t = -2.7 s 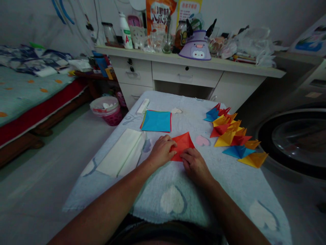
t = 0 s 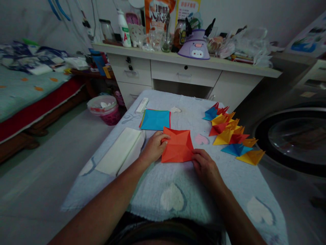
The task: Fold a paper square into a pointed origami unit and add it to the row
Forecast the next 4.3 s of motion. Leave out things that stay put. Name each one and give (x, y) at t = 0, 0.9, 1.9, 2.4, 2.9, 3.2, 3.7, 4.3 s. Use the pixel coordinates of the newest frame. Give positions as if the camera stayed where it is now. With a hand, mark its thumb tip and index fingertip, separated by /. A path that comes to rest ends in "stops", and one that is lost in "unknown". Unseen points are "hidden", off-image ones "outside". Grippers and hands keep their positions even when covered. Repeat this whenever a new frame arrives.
left hand: (165, 142)/(171, 140) (161, 155)/(176, 151) (176, 154)/(171, 156) (173, 154)/(168, 156) (171, 153)/(168, 153) (172, 152)/(178, 145) (187, 170)/(187, 161) (183, 171)/(178, 154)
right hand: (195, 159)/(189, 159) (198, 158)/(193, 157) (197, 159)/(196, 159) (197, 158)/(196, 159) (197, 157)/(197, 158) (197, 158)/(197, 157) (195, 161)/(188, 157) (190, 162)/(185, 158)

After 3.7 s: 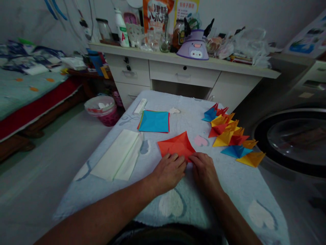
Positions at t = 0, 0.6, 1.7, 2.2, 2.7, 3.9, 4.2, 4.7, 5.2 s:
red origami paper square: (176, 147) (176, 147) (177, 148) (177, 148) (178, 149) (184, 142) (185, 141) (184, 143) (186, 143)
left hand: (186, 173)/(186, 164) (182, 173)/(177, 156) (170, 176)/(170, 164) (167, 174)/(165, 166) (165, 172)/(164, 166) (174, 151)/(174, 146) (172, 140)/(172, 148) (173, 147)/(174, 134) (174, 145)/(174, 143)
right hand: (195, 163)/(187, 159) (189, 165)/(184, 160) (174, 180)/(175, 160) (195, 177)/(194, 162) (204, 171)/(202, 165) (199, 143)/(200, 137) (200, 143)/(201, 137) (199, 143)/(200, 136) (200, 145)/(197, 139)

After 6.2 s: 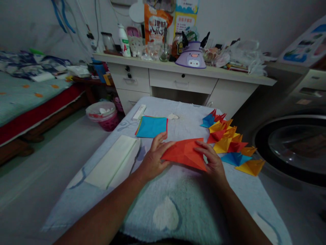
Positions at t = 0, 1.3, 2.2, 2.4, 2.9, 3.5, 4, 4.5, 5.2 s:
red origami paper square: (185, 152) (185, 151) (181, 159) (180, 160) (179, 167) (182, 166) (182, 169) (181, 166) (178, 155)
left hand: (172, 158)/(175, 143) (165, 154)/(174, 146) (163, 158)/(172, 154) (163, 159)/(172, 154) (164, 167)/(173, 165) (163, 167)/(171, 168) (169, 179)/(179, 172) (166, 174)/(170, 175) (166, 163)/(162, 165)
right hand: (199, 157)/(194, 149) (195, 160)/(191, 148) (194, 166)/(184, 150) (195, 170)/(182, 153) (184, 186)/(179, 161) (195, 161)/(189, 156) (191, 169)/(182, 160) (194, 168)/(188, 165) (190, 158)/(192, 159)

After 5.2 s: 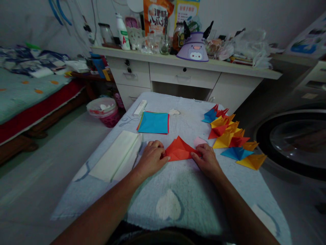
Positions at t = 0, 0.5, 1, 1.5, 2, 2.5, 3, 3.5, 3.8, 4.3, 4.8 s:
left hand: (168, 157)/(164, 159) (165, 156)/(161, 159) (161, 157)/(168, 158) (166, 158)/(163, 158) (163, 159)/(163, 158) (156, 161)/(158, 158) (155, 161)/(158, 159) (154, 162)/(158, 159) (154, 161)/(158, 158) (160, 165)/(162, 154) (166, 155)/(163, 156)
right hand: (192, 152)/(193, 154) (193, 152)/(195, 153) (189, 156)/(185, 157) (186, 156)/(185, 154) (169, 158)/(178, 152) (164, 159)/(177, 152) (183, 155)/(192, 148) (200, 155)/(202, 146) (204, 156)/(202, 145) (198, 159)/(195, 151) (199, 153)/(200, 154)

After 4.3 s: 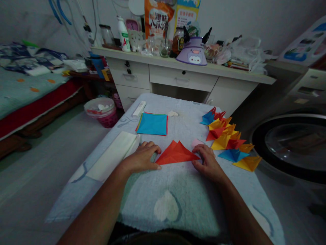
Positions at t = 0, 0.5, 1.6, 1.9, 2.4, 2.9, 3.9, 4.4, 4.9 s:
left hand: (158, 167)/(160, 156) (165, 157)/(161, 157) (163, 140)/(160, 136) (165, 149)/(164, 140) (162, 149)/(164, 146) (161, 150)/(164, 145) (166, 152)/(170, 144) (171, 154)/(174, 156) (171, 156)/(175, 158)
right hand: (196, 161)/(193, 153) (197, 155)/(198, 156) (196, 151)/(198, 142) (191, 154)/(192, 147) (184, 158)/(178, 151) (182, 159)/(177, 151) (180, 160)/(175, 151) (177, 157)/(174, 150) (177, 161)/(172, 153)

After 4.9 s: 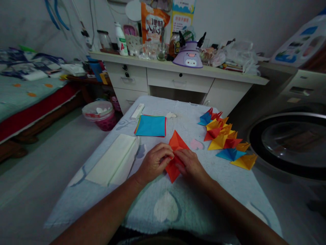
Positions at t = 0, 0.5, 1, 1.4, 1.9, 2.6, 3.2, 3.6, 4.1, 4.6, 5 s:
red origami paper square: (175, 155) (173, 156) (175, 156) (174, 156) (175, 154) (175, 154) (175, 156) (175, 156) (174, 155) (176, 148) (178, 146)
left hand: (169, 157)/(174, 159) (168, 155)/(171, 154) (165, 154)/(167, 155) (164, 154)/(167, 154) (163, 150)/(165, 151) (163, 152)/(166, 153) (164, 151)/(166, 150) (164, 151)/(166, 150) (166, 153)/(168, 153) (166, 150)/(168, 150) (171, 159)/(170, 147)
right hand: (176, 162)/(171, 154) (172, 156)/(166, 155) (187, 151)/(188, 143) (181, 157)/(183, 146) (179, 160)/(177, 150) (178, 161)/(179, 153) (179, 161)/(177, 151) (180, 165)/(176, 150) (180, 158)/(178, 153) (183, 151)/(182, 154) (184, 150)/(183, 150)

